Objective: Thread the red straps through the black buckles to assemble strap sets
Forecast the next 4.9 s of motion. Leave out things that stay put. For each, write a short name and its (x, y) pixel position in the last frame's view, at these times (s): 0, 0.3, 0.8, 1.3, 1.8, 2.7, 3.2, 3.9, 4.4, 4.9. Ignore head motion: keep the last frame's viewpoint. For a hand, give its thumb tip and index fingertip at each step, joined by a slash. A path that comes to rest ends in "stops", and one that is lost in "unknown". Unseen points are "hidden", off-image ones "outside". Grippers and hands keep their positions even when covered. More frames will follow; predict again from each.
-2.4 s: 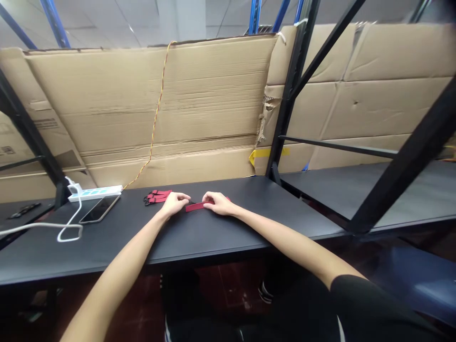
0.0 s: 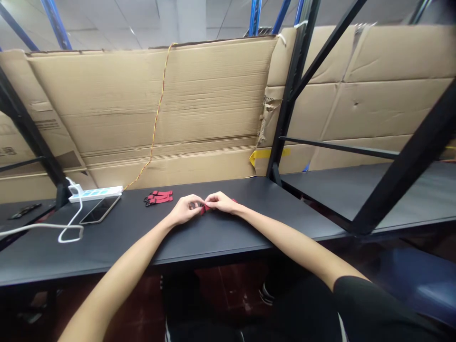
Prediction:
black buckle: (197, 206) (199, 208) (196, 204) (195, 209) (212, 201) (211, 203) (211, 203) hidden hidden hidden
left hand: (201, 209)/(206, 206) (202, 209)/(206, 208) (182, 196)/(184, 195) (191, 198)/(193, 197) (199, 202)/(198, 204) (200, 203)/(201, 207) (201, 203)/(201, 207) (202, 206)/(202, 210) (202, 204)/(201, 206) (203, 205)/(200, 206)
right hand: (207, 206)/(206, 208) (207, 205)/(204, 205) (209, 206)/(208, 203) (208, 209)/(207, 203) (204, 208)/(201, 200) (203, 209)/(200, 204) stops

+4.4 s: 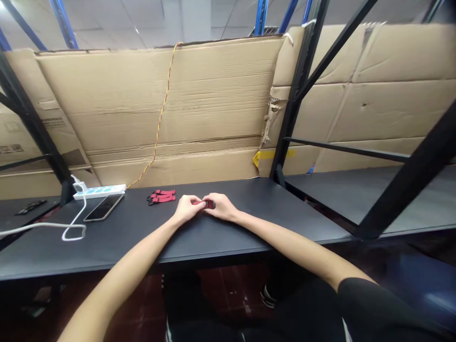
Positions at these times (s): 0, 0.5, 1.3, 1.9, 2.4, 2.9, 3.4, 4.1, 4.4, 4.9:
red strap: (209, 204) (207, 203) (203, 202) (200, 201) (205, 201) (205, 202) (201, 199) (189, 205) (175, 206) (166, 201)
left hand: (205, 204)/(204, 206) (206, 204)/(203, 206) (203, 200)/(201, 203) (207, 206)/(204, 198) (203, 206)/(201, 203) (201, 207)/(202, 200) (193, 205)/(195, 198) (183, 209)/(184, 206) (164, 211)/(168, 209) (157, 204)/(160, 205)
right hand: (203, 210)/(202, 205) (202, 210)/(202, 205) (208, 202)/(206, 201) (208, 202)/(207, 199) (213, 199)/(221, 195) (209, 201)/(209, 200) (213, 198)/(211, 196) stops

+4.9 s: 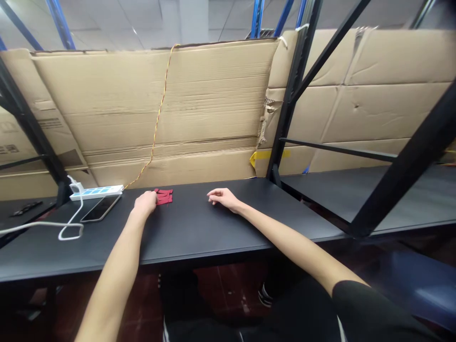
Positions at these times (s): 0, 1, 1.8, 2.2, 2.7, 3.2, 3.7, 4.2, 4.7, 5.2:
red strap: (163, 201) (162, 198) (162, 198) (162, 198) (162, 198) (162, 198) (162, 198) (162, 198) (168, 196) (175, 199)

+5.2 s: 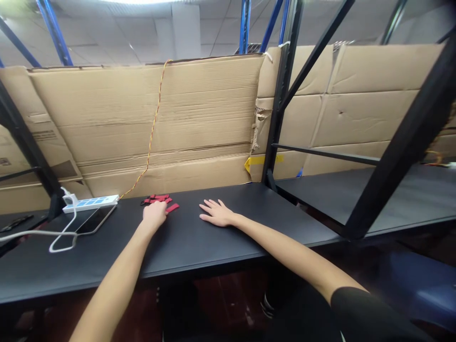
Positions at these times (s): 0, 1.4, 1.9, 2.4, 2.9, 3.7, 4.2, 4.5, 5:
red strap: (172, 208) (188, 215) (195, 215) (214, 209) (230, 196) (239, 190) stops
red strap: (165, 201) (165, 201) (165, 201) (165, 201) (165, 201) (171, 202) (196, 216) (195, 216) (191, 216)
black buckle: hidden (195, 216) (193, 215) (189, 214) (201, 200) (207, 197) stops
black buckle: hidden (152, 210) (152, 210) (152, 210) (152, 210) (174, 213) (188, 215) (188, 216) (196, 215)
right hand: (201, 217)/(200, 206) (198, 222)/(198, 217) (199, 217)/(197, 217) (228, 202)/(227, 204) (225, 197)/(225, 194) (228, 196)/(229, 194) (194, 223)/(193, 218) (195, 223)/(193, 220) (198, 221)/(194, 217)

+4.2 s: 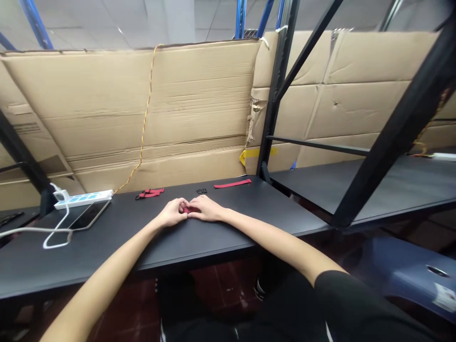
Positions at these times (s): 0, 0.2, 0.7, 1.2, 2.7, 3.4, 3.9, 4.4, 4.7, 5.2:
red strap: (188, 209) (188, 209) (184, 208) (189, 210) hidden (242, 185) (233, 188) stops
red strap: (150, 195) (150, 195) (150, 195) (150, 195) (150, 195) (152, 195) (163, 200) (185, 209) (183, 209) (180, 211)
black buckle: (183, 208) (183, 209) (191, 208) (190, 209) (203, 193) stops
black buckle: (138, 198) (138, 198) (138, 198) (138, 198) (138, 198) hidden hidden (191, 210) stops
left hand: (187, 215)/(189, 208) (186, 217)/(189, 209) (177, 203)/(182, 200) (193, 213)/(194, 207) (210, 196)/(207, 193) (150, 201)/(148, 201) (155, 206)/(157, 206) (187, 214)/(191, 204) (184, 213)/(188, 204) (177, 206)/(177, 197)

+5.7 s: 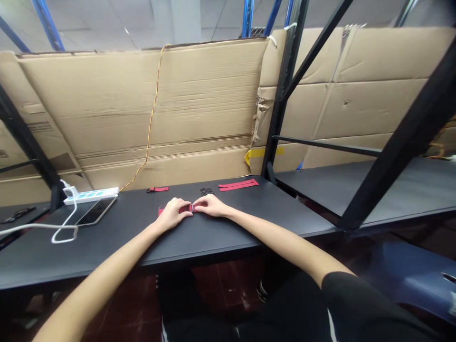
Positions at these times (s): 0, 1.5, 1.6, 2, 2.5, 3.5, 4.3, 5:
red strap: (190, 208) hidden hidden (233, 196) (237, 193) (239, 183) stops
red strap: (161, 189) (161, 189) (161, 189) (161, 189) (161, 189) (183, 206) (188, 205) (244, 200)
black buckle: (192, 208) (194, 208) (202, 204) (210, 197) stops
black buckle: (150, 191) (150, 191) (150, 191) (150, 191) (162, 197) (186, 208) (191, 208) (198, 209)
left hand: (193, 214)/(192, 206) (199, 208)/(199, 207) (207, 207)/(207, 205) (217, 201)/(215, 196) (157, 192)/(159, 186) (182, 214)/(190, 204) (193, 216)/(194, 206) (202, 214)/(203, 210)

